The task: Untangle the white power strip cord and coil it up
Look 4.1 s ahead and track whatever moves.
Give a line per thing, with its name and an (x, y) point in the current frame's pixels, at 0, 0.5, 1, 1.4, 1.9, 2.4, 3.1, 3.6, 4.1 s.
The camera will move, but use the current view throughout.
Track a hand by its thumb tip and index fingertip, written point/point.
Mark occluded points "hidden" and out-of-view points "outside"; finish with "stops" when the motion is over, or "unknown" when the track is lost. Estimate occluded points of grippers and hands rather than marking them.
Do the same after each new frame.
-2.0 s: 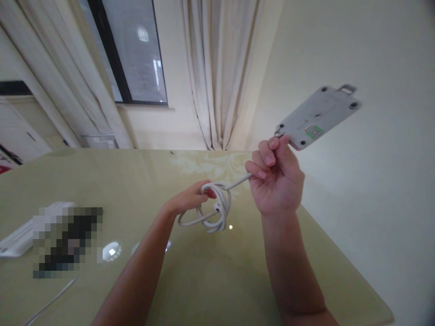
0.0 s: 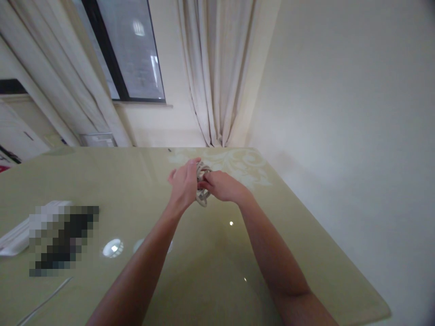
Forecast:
white power strip with cord: (202, 181) (194, 186) (176, 173) (178, 171) (184, 161) (180, 177) (171, 194) (156, 200) (137, 195)
left hand: (196, 161)/(202, 160) (199, 168)/(199, 161) (157, 152)/(167, 151) (156, 153)/(166, 153) unknown
right hand: (196, 184)/(203, 188) (191, 175)/(197, 189) (189, 177)/(197, 151) (189, 187)/(188, 155) (194, 163)/(194, 160) (203, 172)/(209, 161) (191, 188)/(192, 182) (198, 177)/(197, 171) (225, 202)/(222, 198)

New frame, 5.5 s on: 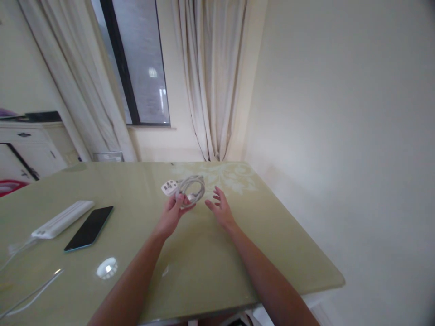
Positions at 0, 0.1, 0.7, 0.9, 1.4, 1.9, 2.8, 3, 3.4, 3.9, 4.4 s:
white power strip with cord: (185, 189) (198, 195) (207, 203) (205, 204) (211, 207) (202, 215) (192, 206) (191, 205) (193, 202) (194, 200) (198, 204)
left hand: (184, 193)/(186, 199) (190, 197)/(194, 202) (193, 198)/(195, 200) (199, 204)/(202, 203) (202, 201)/(205, 204) (199, 201)/(199, 205) (178, 193)/(182, 202) (176, 192)/(181, 200) (188, 197)/(185, 200) (190, 198)/(186, 199) (189, 197)/(192, 206)
right hand: (207, 200)/(213, 188) (209, 199)/(212, 193) (217, 194)/(217, 188) (213, 200)/(212, 190) (222, 196)/(220, 196) (206, 207)/(197, 197) (193, 186)/(198, 191) (194, 198)/(197, 194) (194, 196)/(198, 196) (195, 183)/(201, 186) (209, 185)/(209, 185)

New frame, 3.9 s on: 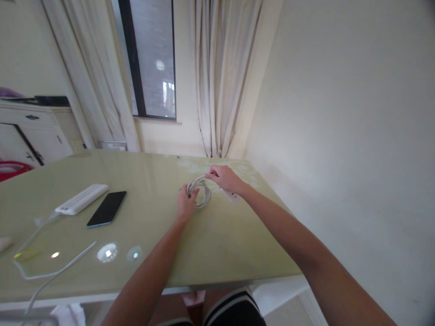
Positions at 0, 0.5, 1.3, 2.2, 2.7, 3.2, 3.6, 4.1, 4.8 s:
white power strip with cord: (203, 190) (206, 195) (195, 196) (198, 188) (195, 188) (197, 186) (189, 182) (181, 183) (192, 186)
left hand: (200, 189)/(195, 189) (200, 187)/(200, 196) (184, 186)/(182, 189) (179, 184)/(183, 183) (172, 179)/(189, 180) (195, 180)/(196, 180) (189, 184)/(194, 182) (187, 182)/(192, 184) (188, 185)/(198, 184)
right hand: (206, 175)/(211, 178) (216, 178)/(216, 178) (208, 203)/(206, 196) (228, 195)/(231, 199) (193, 210)/(193, 213) (194, 204)/(194, 206) (194, 200)/(193, 206) (195, 203)/(197, 209) (196, 200)/(198, 204)

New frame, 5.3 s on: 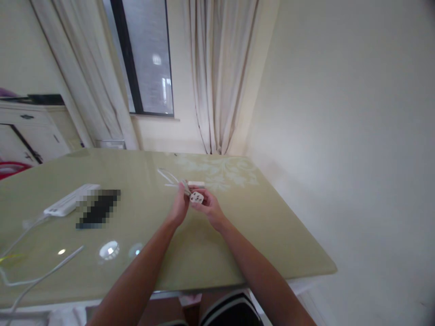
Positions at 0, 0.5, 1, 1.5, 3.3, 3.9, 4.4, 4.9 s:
white power strip with cord: (186, 186) (183, 185) (180, 183) (195, 185) (200, 192) stops
left hand: (183, 182)/(195, 189) (194, 191)/(195, 186) (195, 197)/(193, 190) (203, 204)/(204, 204) (172, 187)/(181, 187) (184, 191)/(195, 191) (179, 182)/(188, 194) (175, 182)/(187, 184)
right hand: (191, 206)/(194, 193) (199, 197)/(201, 188) (194, 200)/(201, 193) (210, 188)/(217, 191) unknown

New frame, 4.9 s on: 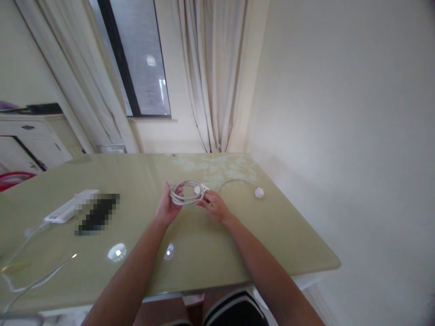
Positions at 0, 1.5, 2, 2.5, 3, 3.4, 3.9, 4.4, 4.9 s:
white power strip with cord: (197, 192) (202, 190) (200, 189) (198, 189) (193, 189) (190, 190) (185, 190) (184, 191) (191, 191)
left hand: (171, 183)/(184, 184) (203, 201)/(198, 204) (162, 185)/(162, 181) (186, 190)/(185, 180) (189, 190)/(186, 195) (197, 194)/(197, 190) (178, 188)/(177, 190) (178, 189)/(178, 192) (197, 200)/(204, 191)
right hand: (196, 201)/(199, 203) (201, 201)/(202, 202) (218, 188)/(215, 186) (210, 192)/(207, 190) (203, 198)/(205, 198) (199, 197)/(200, 199) (192, 206)/(195, 195) (192, 207)/(195, 196) (193, 201)/(200, 193)

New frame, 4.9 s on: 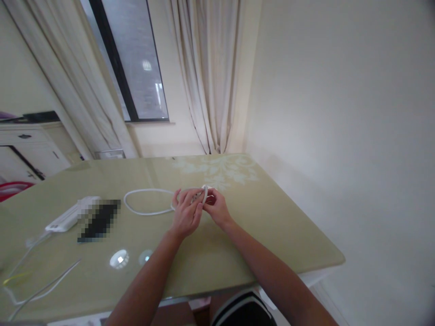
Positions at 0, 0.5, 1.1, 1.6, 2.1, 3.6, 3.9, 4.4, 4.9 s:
white power strip with cord: (193, 194) (194, 194) (193, 196) (204, 192) (209, 192) (195, 196) (196, 195) (203, 195) (205, 196)
left hand: (200, 202)/(206, 193) (199, 200)/(196, 195) (168, 195)/(173, 198) (184, 195)/(186, 201) (195, 207)/(193, 198) (186, 189)/(186, 186) (193, 192)/(195, 193) (176, 186)/(181, 190) (185, 195)/(185, 200)
right hand: (196, 204)/(202, 195) (199, 199)/(205, 185) (220, 182)/(216, 184) (238, 177)/(233, 173) (252, 175)/(247, 173) (206, 189)/(198, 193) (200, 200)/(196, 195) (240, 179)/(232, 182) (239, 182)/(238, 182)

